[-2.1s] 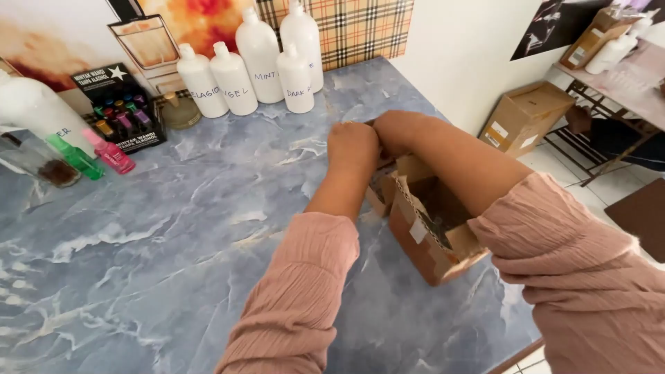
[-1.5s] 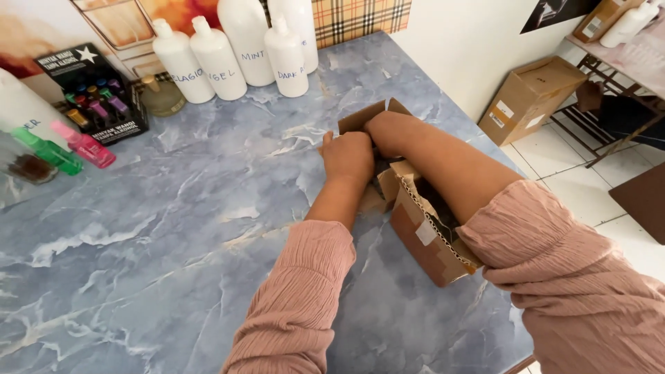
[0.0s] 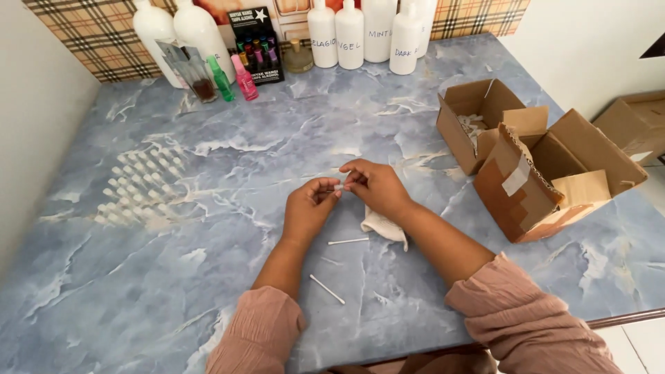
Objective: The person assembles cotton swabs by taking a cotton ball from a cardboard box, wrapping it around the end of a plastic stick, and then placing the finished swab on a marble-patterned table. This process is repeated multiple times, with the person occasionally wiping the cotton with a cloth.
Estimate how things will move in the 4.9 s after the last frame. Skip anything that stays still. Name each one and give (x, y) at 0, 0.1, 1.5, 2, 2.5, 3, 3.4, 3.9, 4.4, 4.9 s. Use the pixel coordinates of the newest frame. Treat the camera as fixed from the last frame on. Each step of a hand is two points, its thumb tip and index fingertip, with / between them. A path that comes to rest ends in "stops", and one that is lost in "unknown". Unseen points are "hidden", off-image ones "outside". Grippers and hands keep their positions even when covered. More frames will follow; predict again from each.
white cloth: (384, 228) (384, 228) (384, 228) (392, 222) (354, 205) (351, 214) (353, 218) (353, 221) (360, 223) (369, 245)
right hand: (348, 187)/(341, 171) (348, 189)/(342, 175) (404, 222)/(406, 210) (399, 219)/(392, 210) (353, 192)/(354, 175) (359, 197)/(356, 189) (358, 198)/(356, 192) (352, 199)/(351, 193) (364, 202)/(363, 197) (340, 260)/(345, 244)

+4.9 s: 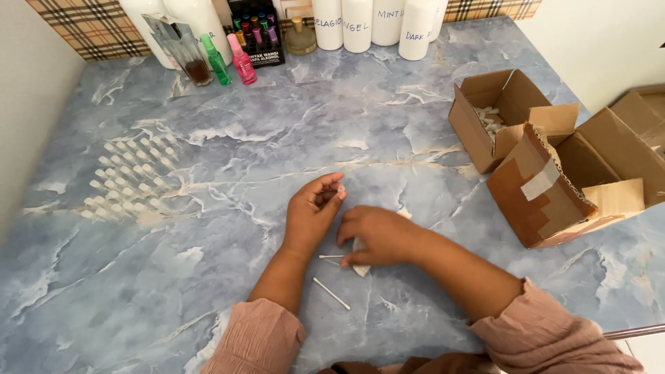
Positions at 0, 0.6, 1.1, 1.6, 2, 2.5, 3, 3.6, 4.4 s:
white cotton swab: (332, 257) (328, 240) (364, 182) (354, 192) (353, 193) (354, 195) (358, 204) (361, 207) (364, 209)
small clear glass vial: (337, 190) (329, 186) (335, 195) (336, 197) (336, 195) (336, 196) (320, 187) (342, 195) (349, 171)
left hand: (341, 195)/(340, 175) (334, 188)/(330, 170) (346, 196)/(343, 176) (350, 200)/(347, 179) (350, 199)/(347, 181) (350, 199)/(346, 183) (328, 181)/(333, 170) (348, 194)/(349, 177) (351, 182)/(348, 159)
right hand: (344, 264)/(349, 247) (341, 244)/(344, 247) (373, 180)/(369, 179) (367, 188)/(363, 186) (364, 192)/(362, 189) (365, 194)/(362, 190) (367, 204)/(363, 201) (354, 207)/(354, 192) (358, 164)/(358, 159)

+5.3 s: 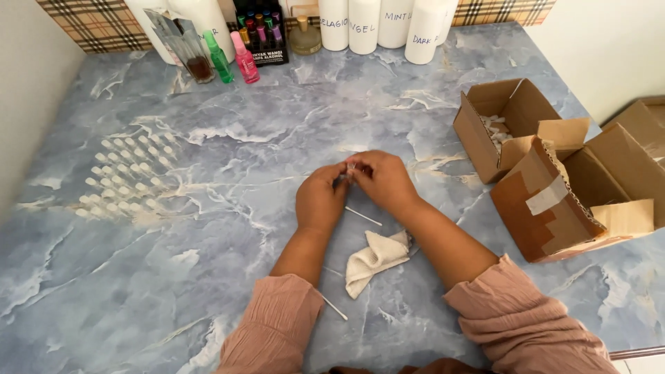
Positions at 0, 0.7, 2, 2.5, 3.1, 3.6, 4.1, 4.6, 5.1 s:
small white vial cap: (350, 166) (347, 151) (345, 151) (349, 156) (349, 150) (354, 156) (348, 149) (353, 158) (358, 152)
left hand: (348, 180)/(346, 167) (352, 177)/(339, 149) (341, 170)/(339, 149) (348, 172)/(340, 155) (347, 172)/(342, 152) (344, 168)/(335, 148) (349, 173)/(334, 146) (348, 171)/(347, 155) (346, 170)/(341, 156)
right hand: (352, 172)/(350, 161) (351, 163)/(354, 145) (353, 165)/(352, 147) (349, 167)/(347, 155) (355, 164)/(356, 142) (355, 163)/(351, 149) (355, 164)/(354, 142) (349, 169)/(353, 147) (360, 160)/(357, 140)

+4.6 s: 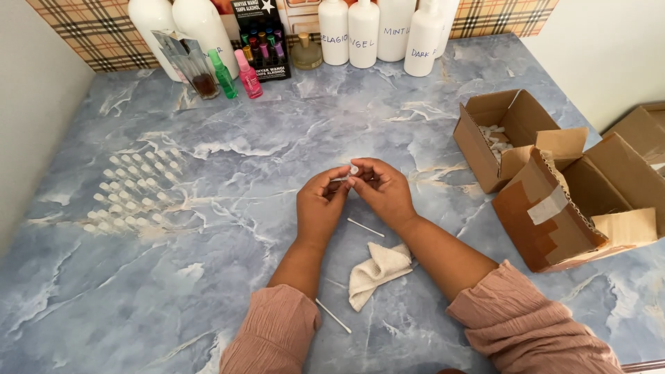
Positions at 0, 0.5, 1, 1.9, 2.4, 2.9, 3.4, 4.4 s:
small clear glass vial: (347, 178) (347, 177) (349, 174) (349, 178) (349, 173) (350, 176) (308, 167) (97, 247)
small white vial cap: (353, 170) (359, 164) (347, 161) (358, 170) (347, 160) (352, 166) (307, 155) (93, 235)
left hand: (349, 182)/(347, 168) (347, 182)/(341, 168) (347, 184)/(341, 163) (347, 182)/(336, 159) (347, 181)/(339, 160) (350, 181)/(346, 166) (311, 176)/(305, 162) (103, 248)/(88, 241)
right hand: (350, 180)/(354, 159) (361, 172)/(357, 152) (357, 173)/(356, 156) (361, 170)/(356, 151) (354, 175)/(357, 154) (353, 177)/(349, 165) (315, 168)/(312, 160) (119, 266)/(100, 239)

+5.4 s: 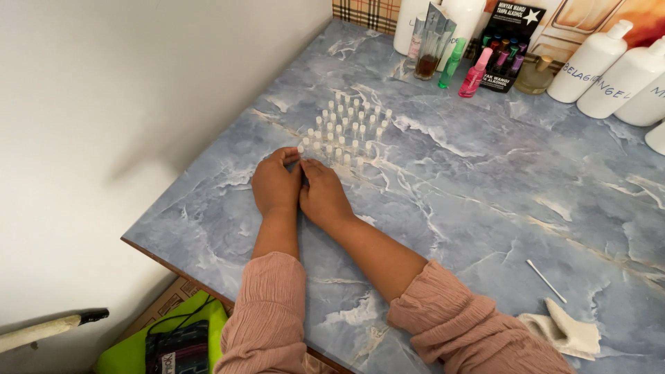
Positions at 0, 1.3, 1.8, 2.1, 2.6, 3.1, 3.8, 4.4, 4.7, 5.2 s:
small clear glass vial: (301, 158) (316, 156) stops
small white vial cap: (300, 149) (318, 153) stops
left hand: (300, 164)/(297, 157) (324, 162)/(313, 185) (587, 245)/(593, 231) (589, 248)/(592, 235) (584, 255)/(588, 240) (583, 256)/(586, 240) outside outside outside outside
right hand: (304, 184)/(300, 161) (452, 229)/(454, 225) (573, 243)/(573, 236) (569, 250)/(570, 243) (573, 251)/(578, 248) (575, 253)/(580, 249) outside outside outside outside

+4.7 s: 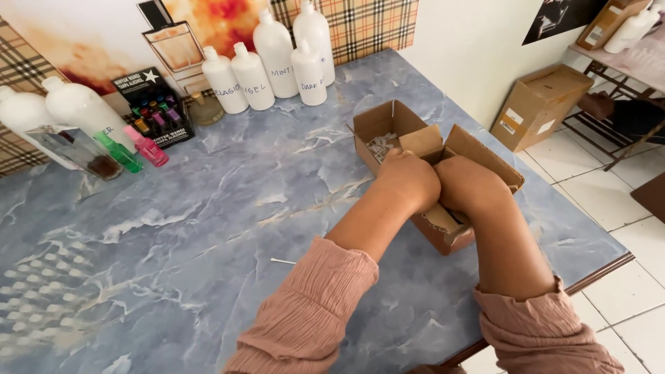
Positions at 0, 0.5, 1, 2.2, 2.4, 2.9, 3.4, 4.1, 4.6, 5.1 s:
white cloth: (314, 301) (314, 301) (314, 301) (314, 301) (314, 301) (310, 313) (333, 262) (270, 225) (293, 242) (292, 246)
left hand: (433, 181)/(419, 190) (423, 184)/(418, 195) (425, 179)/(423, 181) (265, 233)/(262, 223) (263, 233)/(262, 224) (259, 232)/(262, 221) (261, 232)/(264, 221) (270, 234)/(264, 223) (271, 237)/(266, 226) (276, 234)/(273, 228)
right hand: (442, 193)/(448, 203) (437, 189)/(440, 200) (444, 177)/(430, 163) (282, 251)/(274, 239) (278, 282)/(268, 280) (318, 310)/(310, 304) (311, 256)/(309, 249) (275, 233)/(272, 230) (275, 241)/(270, 227) (281, 238)/(276, 227)

